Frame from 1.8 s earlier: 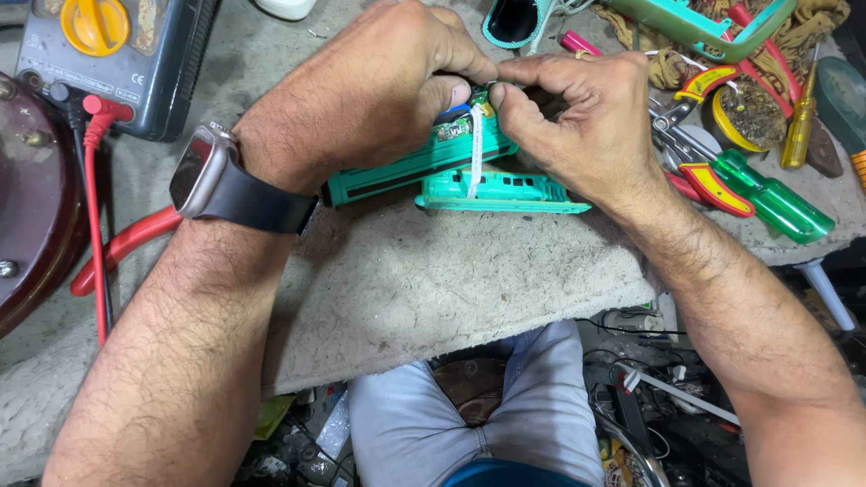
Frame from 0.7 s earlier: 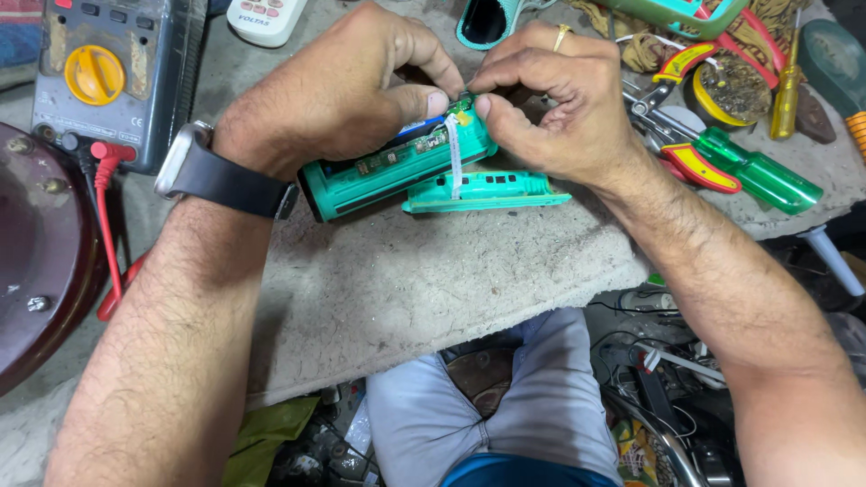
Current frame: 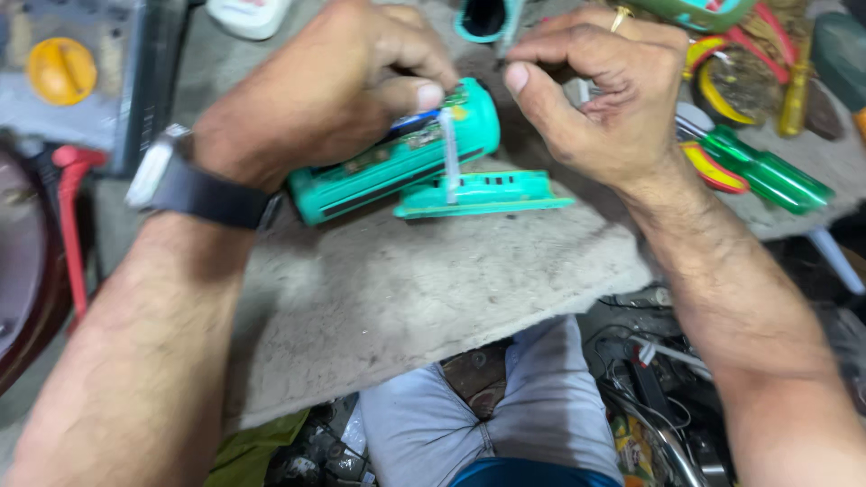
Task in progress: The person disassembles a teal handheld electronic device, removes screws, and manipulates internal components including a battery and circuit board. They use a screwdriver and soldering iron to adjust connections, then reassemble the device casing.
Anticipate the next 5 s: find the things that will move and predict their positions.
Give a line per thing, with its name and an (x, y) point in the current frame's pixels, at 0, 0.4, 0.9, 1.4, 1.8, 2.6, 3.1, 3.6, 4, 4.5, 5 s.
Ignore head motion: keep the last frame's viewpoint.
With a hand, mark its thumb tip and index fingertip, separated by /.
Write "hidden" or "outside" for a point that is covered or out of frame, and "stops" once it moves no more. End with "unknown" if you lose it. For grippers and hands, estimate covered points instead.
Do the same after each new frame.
small pink-handled screwdriver: (564, 35) (564, 35) (573, 36) (591, 86) (613, 151) (560, 173) (563, 175) (568, 174) stops
left hand: (434, 103)/(449, 86) (428, 107)/(442, 85) (423, 142)/(454, 95) (422, 177)/(459, 97) stops

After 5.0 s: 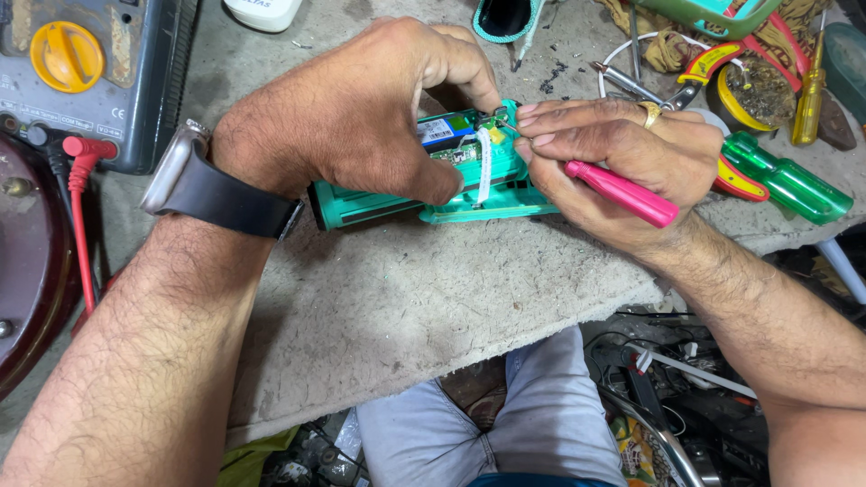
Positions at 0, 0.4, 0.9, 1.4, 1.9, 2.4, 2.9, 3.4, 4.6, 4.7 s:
teal cylindrical speaker with open casing: (433, 160) (433, 158) (437, 157) (442, 167) (451, 163) (454, 163) stops
small pink-handled screwdriver: (605, 184) (610, 186) (633, 128) (587, 32) (571, 45) (556, 43) (556, 48) (554, 46) (609, 30) (621, 28)
left hand: (451, 186)/(491, 110) (449, 189)/(493, 115) (454, 180)/(490, 116) (481, 130)/(481, 104) (464, 117)/(474, 99) (464, 121)/(476, 104) (463, 120)/(476, 104) (463, 121)/(474, 107) (465, 122)/(477, 108) (455, 120)/(476, 107)
right hand: (517, 143)/(546, 141) (523, 145)/(551, 141) (532, 120)/(570, 96) (528, 87)/(567, 51) (514, 91)/(549, 62) (505, 93)/(540, 76) (512, 93)/(537, 62) (510, 90)/(539, 61) (572, 49)/(586, 56) (577, 45)/(592, 53)

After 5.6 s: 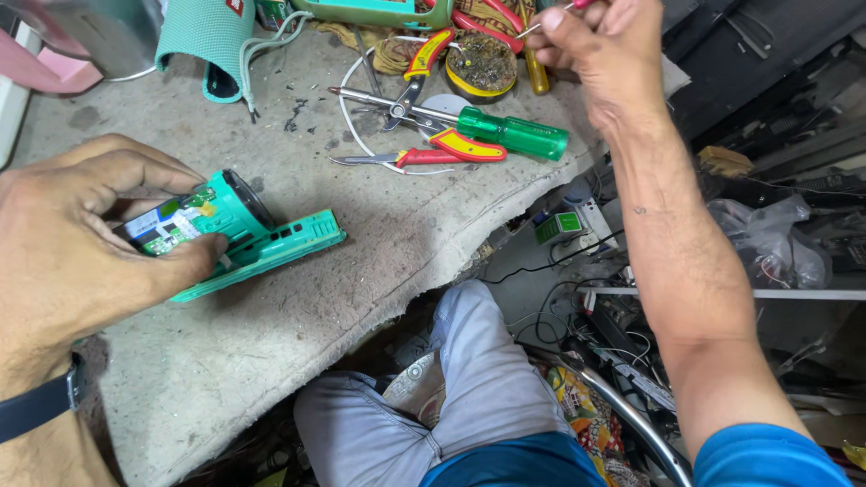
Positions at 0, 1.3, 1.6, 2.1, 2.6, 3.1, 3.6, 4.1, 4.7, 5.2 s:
teal cylindrical speaker with open casing: (183, 227) (182, 227) (182, 228) (210, 213) (221, 208) stops
small pink-handled screwdriver: (574, 7) (537, 21) (566, 8) (366, 39) (254, 69) (268, 73) (265, 83) (278, 100) (291, 147) (273, 90)
left hand: (207, 243)/(189, 188) (215, 244)/(193, 189) (217, 246)/(196, 188) (224, 230)/(191, 179) (222, 222)/(185, 182) (225, 219)/(181, 187) (221, 219)/(182, 184) (223, 223)/(181, 184) (224, 214)/(182, 187) (223, 222)/(182, 183)
right hand: (546, 5)/outside (502, 36)/(518, 7) (512, 20)/(533, 0) (331, 100)/(349, 47) (233, 135)/(246, 85) (242, 140)/(270, 102) (235, 141)/(257, 92) (238, 152)/(257, 100) (240, 173)/(260, 135) (235, 144)/(256, 97)

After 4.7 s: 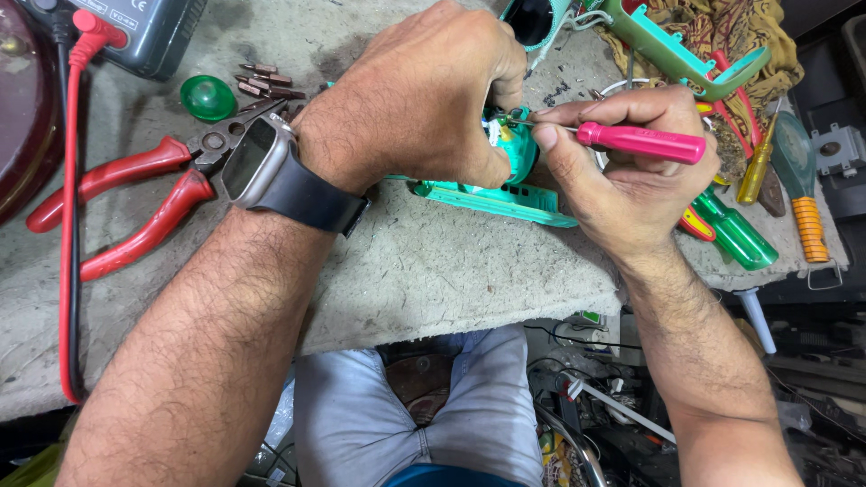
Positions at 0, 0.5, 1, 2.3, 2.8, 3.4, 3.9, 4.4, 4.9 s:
teal cylindrical speaker with open casing: (503, 146) (502, 145) (475, 145) (486, 147) (482, 148) (491, 150) (484, 154) (486, 152) (493, 155)
small pink-handled screwdriver: (622, 139) (643, 83) outside hidden hidden hidden hidden hidden (750, 216)
left hand: (498, 154)/(486, 110) (492, 159)/(494, 107) (482, 175)/(503, 119) (481, 168)/(494, 113) (486, 176)/(510, 123) (497, 172)/(510, 119) (493, 181)/(516, 128) (496, 170)/(507, 123) (496, 184)/(526, 127)
right hand: (547, 130)/(603, 112) (559, 103)/(612, 78) (775, 175)/(795, 141) (687, 334)/(666, 371) (768, 141)/(776, 152) (632, 91)/(623, 74) (640, 149)/(646, 121) (624, 172)/(620, 157) (844, 304)/(835, 275)

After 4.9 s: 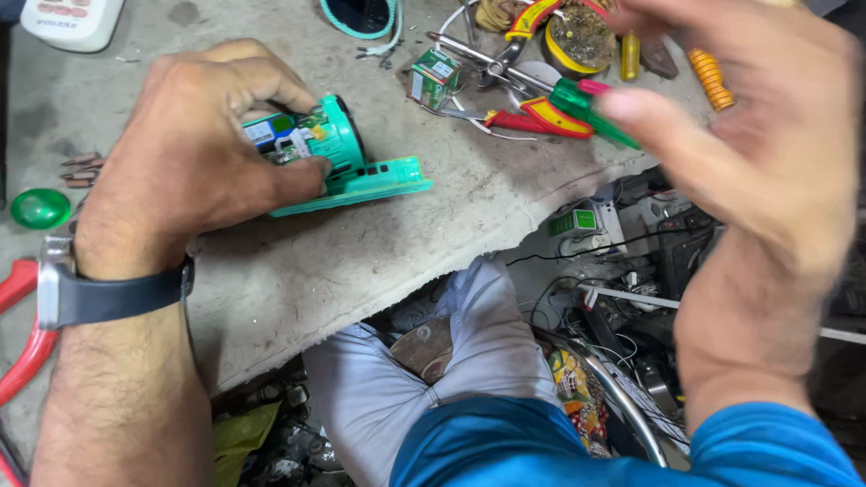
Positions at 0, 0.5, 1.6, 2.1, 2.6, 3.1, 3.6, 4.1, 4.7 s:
soldering iron with grey-blue handle: hidden (689, 173) (632, 185) (628, 185) (643, 185) (625, 182) (624, 180) (788, 75) (746, 6)
right hand: (646, 160)/(644, 131) (735, 152)/(670, 158) (635, 189)/(641, 153) (628, 190)/(639, 158) (683, 192)/(657, 165) (626, 194)/(645, 179) (625, 190)/(644, 176) (790, 73)/(799, 75) (721, 6)/outside

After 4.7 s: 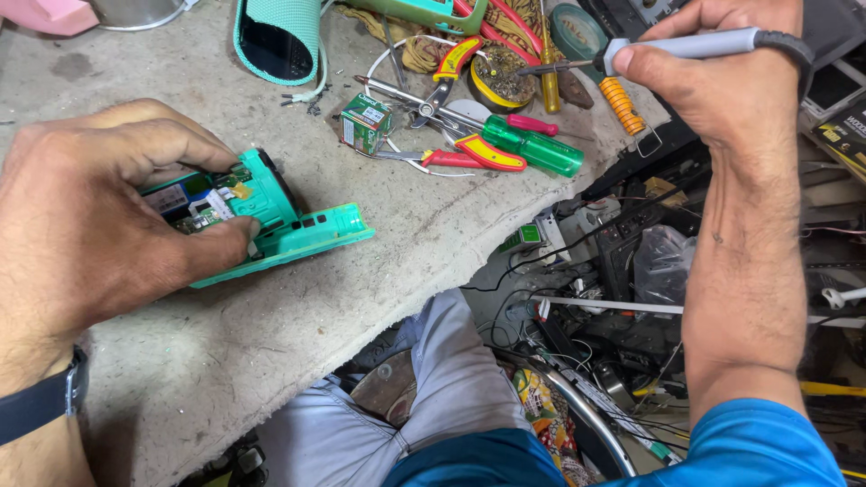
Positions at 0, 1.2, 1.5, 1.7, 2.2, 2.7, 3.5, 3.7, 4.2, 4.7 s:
teal cylindrical speaker with open casing: (210, 206) (226, 199) (232, 201) (232, 199) (234, 198) (237, 195) stops
soldering iron with grey-blue handle: (643, 53) (596, 181) (579, 196) (576, 193) (572, 188) (573, 187) (574, 188) (572, 187) (571, 187) (575, 179)
left hand: (242, 229)/(221, 161) (249, 229)/(224, 165) (250, 230)/(223, 164) (247, 231)/(222, 163) (249, 235)/(219, 166) (249, 234)/(222, 166) (249, 233)/(222, 163) (252, 234)/(226, 161) (253, 231)/(227, 159) (247, 209)/(222, 155)
right hand: (622, 53)/(646, 45) (620, 173)/(587, 170) (595, 200)/(589, 192) (590, 199)/(589, 189) (585, 195)/(587, 185) (586, 194)/(585, 188) (588, 196)/(585, 190) (586, 194)/(583, 189) (584, 193)/(583, 189) (589, 188)/(587, 179)

